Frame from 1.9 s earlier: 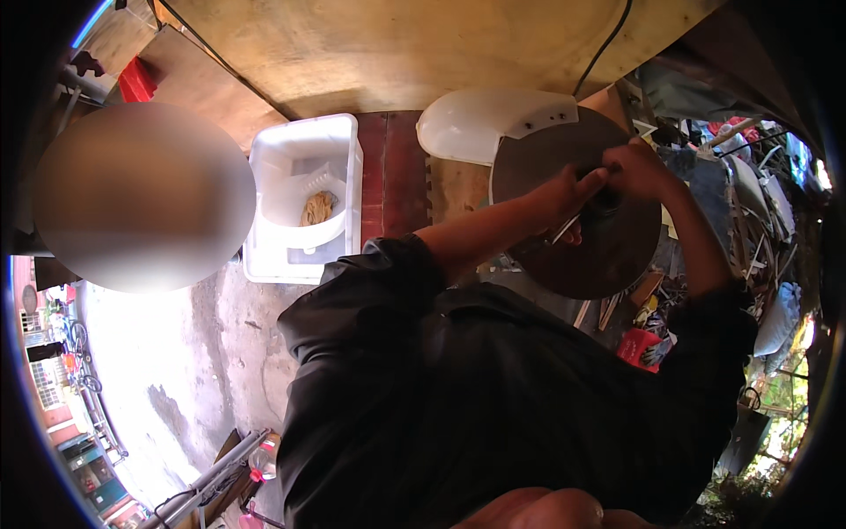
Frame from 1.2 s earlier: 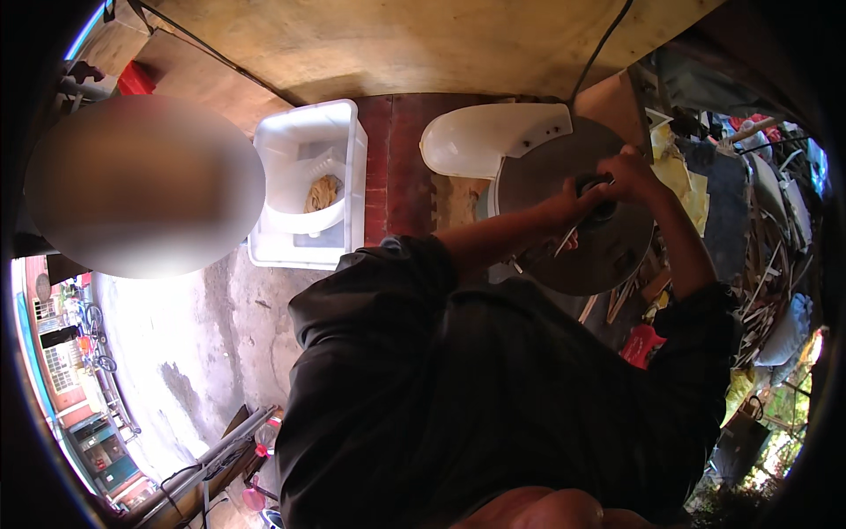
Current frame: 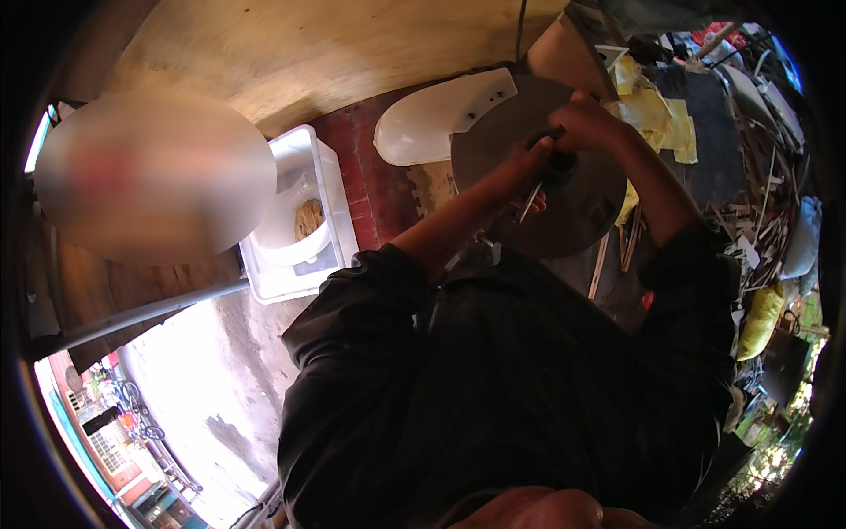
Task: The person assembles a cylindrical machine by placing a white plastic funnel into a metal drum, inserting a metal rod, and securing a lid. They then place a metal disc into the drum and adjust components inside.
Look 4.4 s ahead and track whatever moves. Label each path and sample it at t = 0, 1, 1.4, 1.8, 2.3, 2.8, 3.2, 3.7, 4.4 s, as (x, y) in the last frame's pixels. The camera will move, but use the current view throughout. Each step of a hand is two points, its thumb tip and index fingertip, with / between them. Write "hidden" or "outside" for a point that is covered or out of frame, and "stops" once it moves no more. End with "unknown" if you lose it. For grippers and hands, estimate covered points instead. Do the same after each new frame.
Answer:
left hand: (548, 141)/(543, 152) (443, 166)/(454, 167) (468, 219)/(478, 226) (458, 234)/(477, 243) (445, 236)/(459, 240) (445, 231)/(448, 225) (449, 229)/(454, 222) (468, 225)/(474, 222) (465, 221)/(472, 218)
right hand: (565, 143)/(564, 135) (614, 135)/(612, 153) (626, 204)/(617, 206) (597, 286)/(595, 288) (609, 196)/(600, 198) (596, 190)/(591, 191) (596, 198)/(593, 202) (595, 212)/(592, 214) (592, 219)/(589, 224)

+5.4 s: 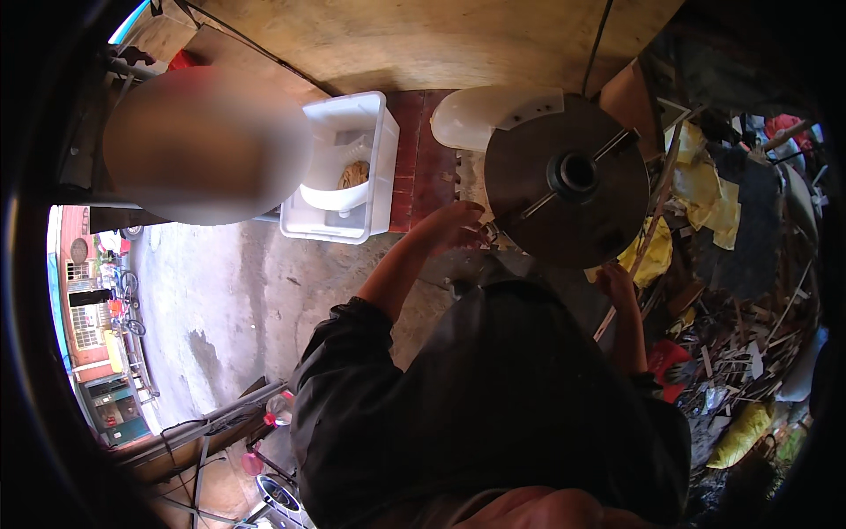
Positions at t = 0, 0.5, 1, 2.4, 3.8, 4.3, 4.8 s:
left hand: (478, 213)/(484, 214) (489, 205)/(489, 196) (486, 227)/(489, 206) (586, 174)/(576, 153) (453, 225)/(468, 223) (394, 207)/(399, 211) (341, 207)/(335, 219)
right hand: (604, 264)/(600, 267) (603, 261)/(598, 263) (592, 278)/(593, 281) (614, 126)/(602, 136) (603, 199)/(607, 194) (629, 248)/(634, 246) (456, 223)/(461, 224)

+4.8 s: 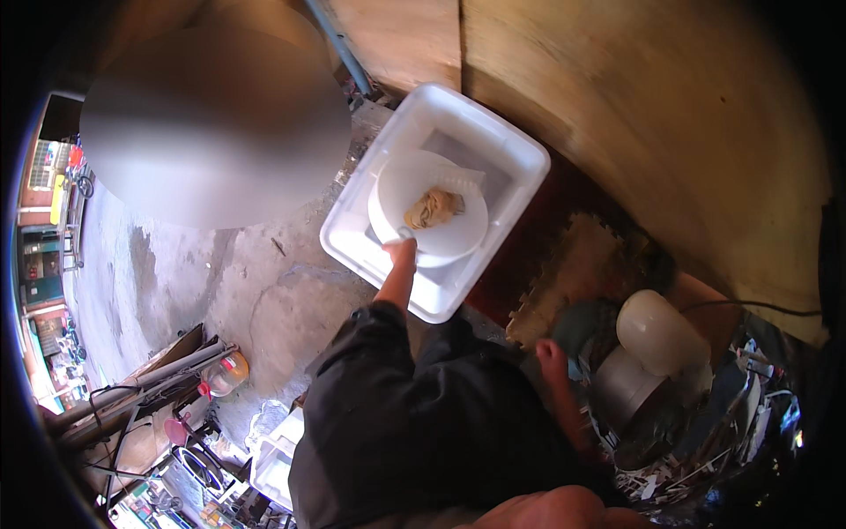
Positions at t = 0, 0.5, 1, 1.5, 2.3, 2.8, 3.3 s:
clear ribbed plastic bottle with string: (456, 183) (464, 165) (642, 238) (669, 402) (610, 495) (611, 487) (588, 484)
left hand: (411, 241)/(391, 244) (395, 262)/(383, 256) (554, 239)/(542, 184) (626, 335)/(624, 323) (639, 355)/(631, 357) (697, 383)/(695, 379) (694, 381)/(694, 369)
right hand: (536, 347)/(537, 346) (485, 182)/(492, 185) (683, 302)/(674, 301) (665, 477)/(671, 470) (596, 525)/(598, 524) (596, 517)/(596, 513) (580, 518)/(579, 516)

